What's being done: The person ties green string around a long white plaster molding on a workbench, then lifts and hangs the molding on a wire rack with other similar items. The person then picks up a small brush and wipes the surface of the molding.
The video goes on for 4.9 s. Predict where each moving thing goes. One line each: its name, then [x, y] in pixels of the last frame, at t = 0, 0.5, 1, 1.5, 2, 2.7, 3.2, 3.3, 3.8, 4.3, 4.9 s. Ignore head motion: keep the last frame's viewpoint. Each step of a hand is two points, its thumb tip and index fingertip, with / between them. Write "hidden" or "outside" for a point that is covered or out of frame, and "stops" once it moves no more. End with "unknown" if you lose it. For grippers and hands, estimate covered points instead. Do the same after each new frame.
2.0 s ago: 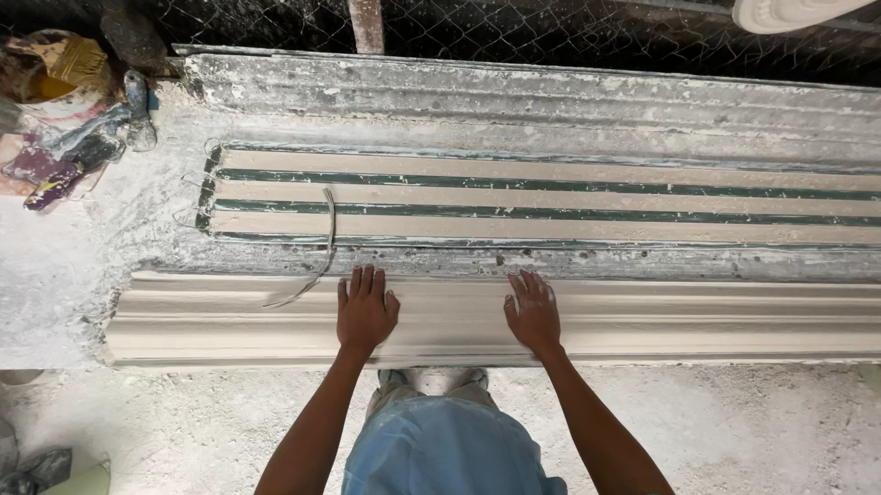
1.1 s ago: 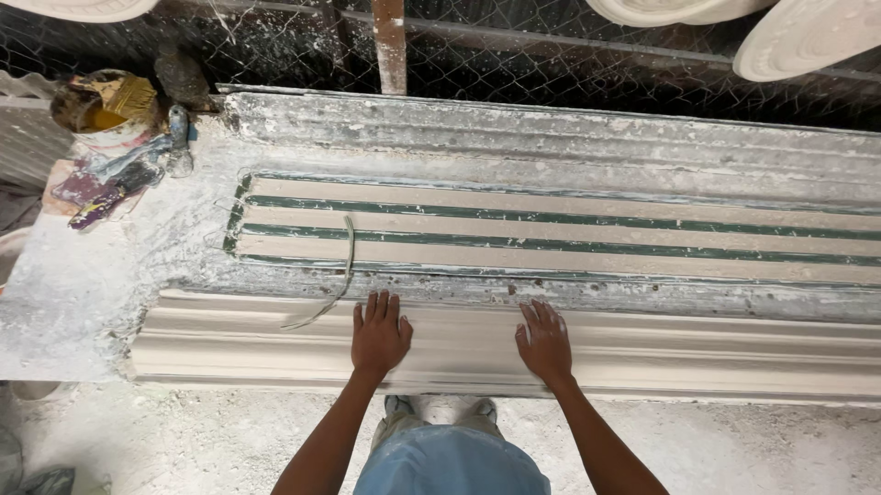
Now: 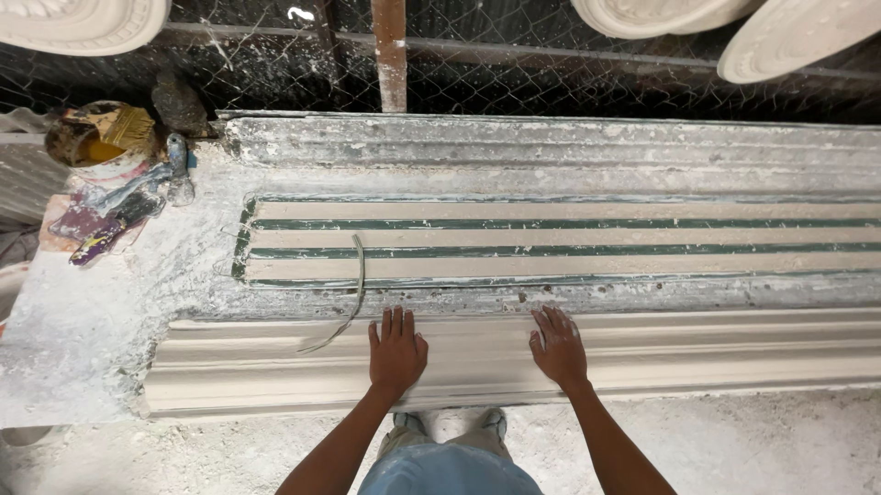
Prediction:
green string: [358, 302] [360, 260] [494, 317] [520, 305] [528, 306] [496, 300] [496, 280] [497, 281] [497, 284] [498, 296] [509, 287]
left hand: [419, 337]/[407, 312] [370, 270]/[356, 268] [489, 327]/[489, 321] [520, 305]/[516, 308] [520, 291]/[517, 291] [489, 292]/[488, 280] [490, 292]/[489, 286] [490, 293]/[488, 289] [496, 292]/[491, 293] [494, 295]/[487, 295] [483, 302]/[487, 298]
right hand: [533, 331]/[535, 309] [535, 333]/[536, 310] [522, 329]/[522, 330] [517, 300]/[521, 298] [519, 292]/[518, 293] [499, 294]/[494, 296] [495, 285]/[493, 290] [495, 288]/[494, 294] [495, 295]/[496, 292] [494, 296]/[493, 293] [512, 278]/[506, 282]

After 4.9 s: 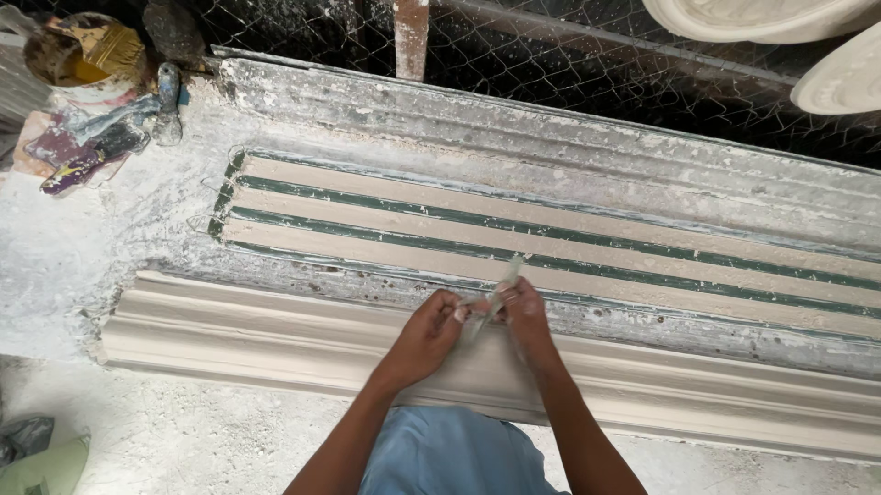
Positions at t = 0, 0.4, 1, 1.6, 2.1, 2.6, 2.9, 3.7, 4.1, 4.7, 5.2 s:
green string: [496, 300] [609, 325] [490, 325] [467, 319] [498, 320] [492, 316] [546, 303] [467, 317] [457, 283] [473, 294] [509, 303]
green string strand: hidden [371, 315] [367, 284] stops
thin green string strand: hidden hidden hidden hidden hidden hidden [417, 283] [339, 289] stops
left hand: [462, 315]/[468, 310] [361, 282]/[367, 291] [458, 298]/[461, 280] [467, 309]/[468, 304] [491, 318]/[481, 316] [485, 318]/[477, 313] [392, 265]/[400, 274] [422, 293]/[431, 276] [461, 319]/[465, 302] [472, 319]/[476, 319] [494, 317]/[494, 292]
right hand: [503, 287]/[496, 289] [655, 320]/[650, 322] [497, 304]/[501, 304] [478, 313]/[480, 312] [493, 313]/[498, 311] [490, 317]/[488, 317] [559, 296]/[553, 293] [502, 306]/[500, 314] [468, 301]/[479, 310] [485, 311]/[485, 307] [506, 317]/[506, 317]

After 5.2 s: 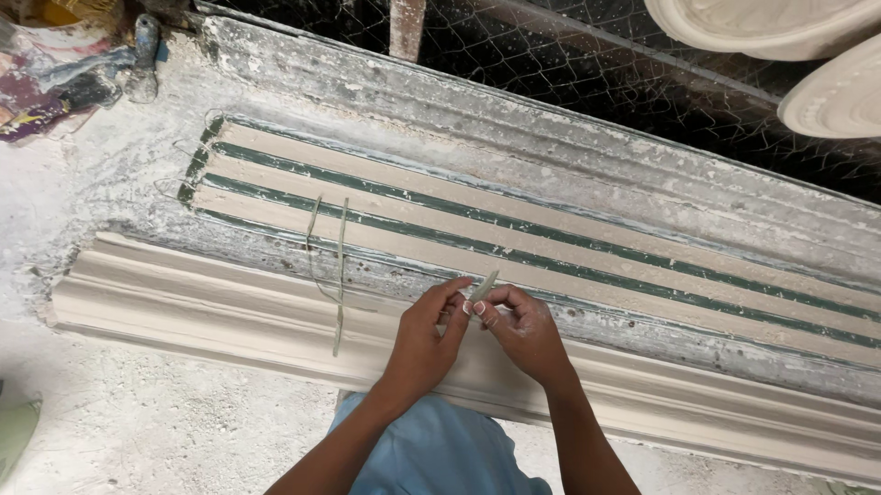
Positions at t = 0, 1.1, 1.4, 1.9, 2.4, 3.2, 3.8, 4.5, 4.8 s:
green string: [479, 292] [561, 309] [609, 325] [502, 340] [421, 276] stops
green string piece: hidden [476, 310] [394, 272] [362, 310] [363, 327] [448, 293] [469, 303] [474, 333] [522, 292]
left hand: [467, 308]/[469, 283] [477, 315]/[476, 321] [396, 277]/[395, 278] [360, 242]/[359, 243] [346, 270]/[356, 261] [443, 304]/[452, 327] [467, 312]/[472, 334] [431, 313]/[448, 307] [474, 304]/[480, 302]
right hand: [479, 308]/[479, 308] [552, 297]/[547, 299] [621, 311]/[623, 323] [528, 285]/[520, 289] [456, 286]/[439, 315] [500, 296]/[485, 300] [479, 301]/[457, 299] [493, 326]/[481, 314] [479, 315]/[464, 301]

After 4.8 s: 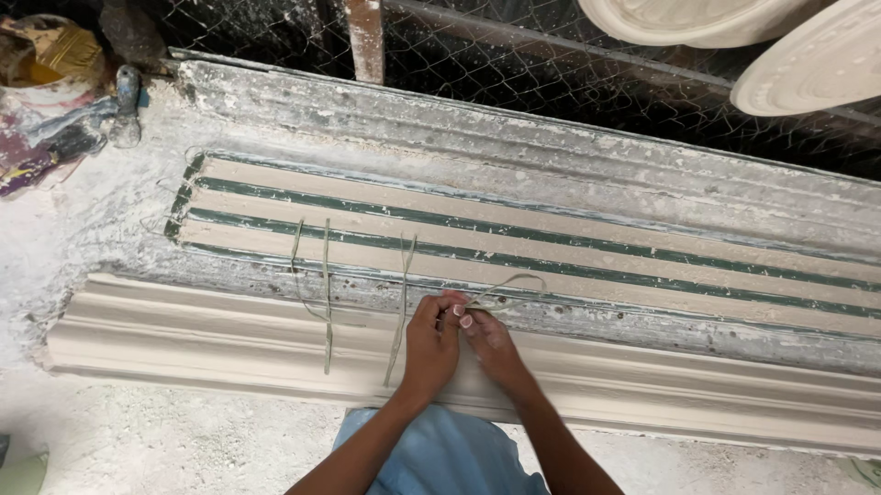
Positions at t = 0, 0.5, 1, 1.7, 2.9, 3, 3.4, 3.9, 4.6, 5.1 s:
green string piece: [502, 292] [483, 286] [466, 319] [449, 339] [421, 331] [418, 328] [417, 320] [422, 327] [432, 321] [400, 334]
left hand: [456, 307]/[461, 305] [464, 334]/[466, 327] [471, 363]/[473, 362] [443, 331]/[444, 337] [411, 339]/[418, 332] [407, 329]/[416, 327] [410, 325]/[414, 327] [415, 332]/[415, 334] [411, 333]/[424, 331] [359, 322]/[357, 347]
right hand: [463, 318]/[448, 307] [471, 310]/[460, 305] [477, 357]/[464, 351] [457, 333]/[463, 331] [426, 329]/[428, 319] [423, 330]/[426, 318] [417, 329]/[420, 321] [429, 326]/[430, 321] [431, 327]/[425, 327] [442, 331]/[438, 347]

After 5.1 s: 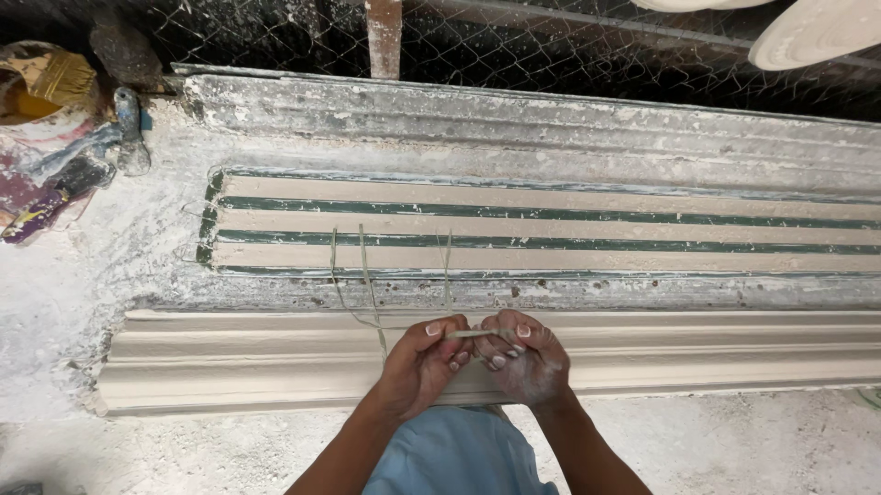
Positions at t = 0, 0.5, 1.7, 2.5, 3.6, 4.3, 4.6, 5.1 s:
green string: [447, 275] [447, 275] [447, 275] [447, 275] [447, 275] [455, 302] [448, 274] [432, 273]
green string piece: [476, 333] [445, 317] [459, 311] [521, 310] [494, 321] [412, 232] stops
left hand: [435, 326]/[436, 351] [437, 333]/[446, 323] [441, 285]/[441, 280] [490, 291]/[481, 289] [469, 341]/[468, 342] [428, 302]/[426, 280] [457, 338]/[470, 324] [441, 302]/[452, 303]
right hand: [517, 324]/[512, 340] [489, 306]/[481, 304] [479, 327]/[487, 330] [530, 326]/[536, 329] [504, 299]/[507, 300] [462, 297]/[461, 289] [462, 291]/[452, 283] [483, 264]/[476, 281]

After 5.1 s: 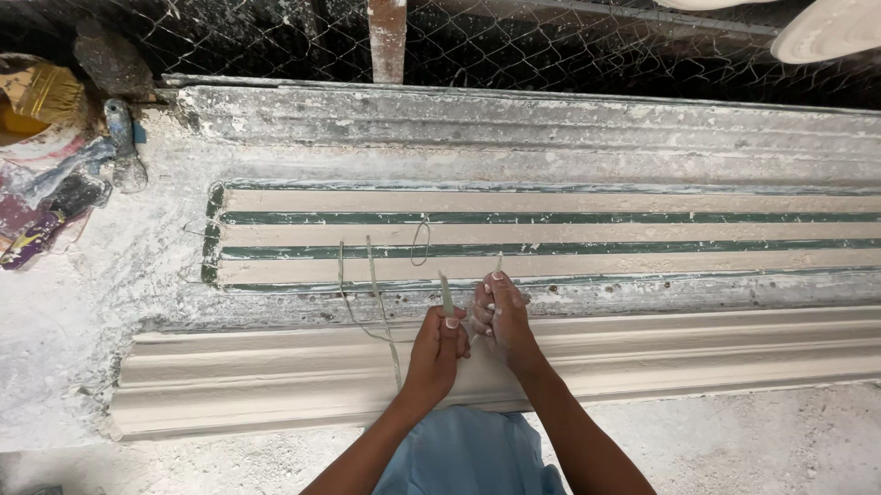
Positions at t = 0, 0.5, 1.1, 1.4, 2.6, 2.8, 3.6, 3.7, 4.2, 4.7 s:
green string: [449, 300] [481, 298] [488, 315] [498, 333] [526, 304] [529, 300] [524, 315] [521, 317] [538, 355] [547, 341]
left hand: [454, 318]/[466, 317] [467, 322]/[479, 335] [465, 322]/[475, 292] [462, 340]/[475, 328] [500, 340]/[502, 328] [502, 345]/[504, 330] [508, 357]/[506, 353] [509, 358]/[507, 355] [502, 356]/[509, 362] [507, 326]/[511, 332]
right hand: [495, 276]/[488, 293] [490, 286]/[465, 287] [480, 309]/[470, 313] [490, 332]/[483, 332] [500, 313]/[489, 303] [503, 314]/[498, 302] [514, 337]/[514, 323] [512, 339]/[512, 324] [510, 357]/[502, 351] [521, 328]/[524, 326]

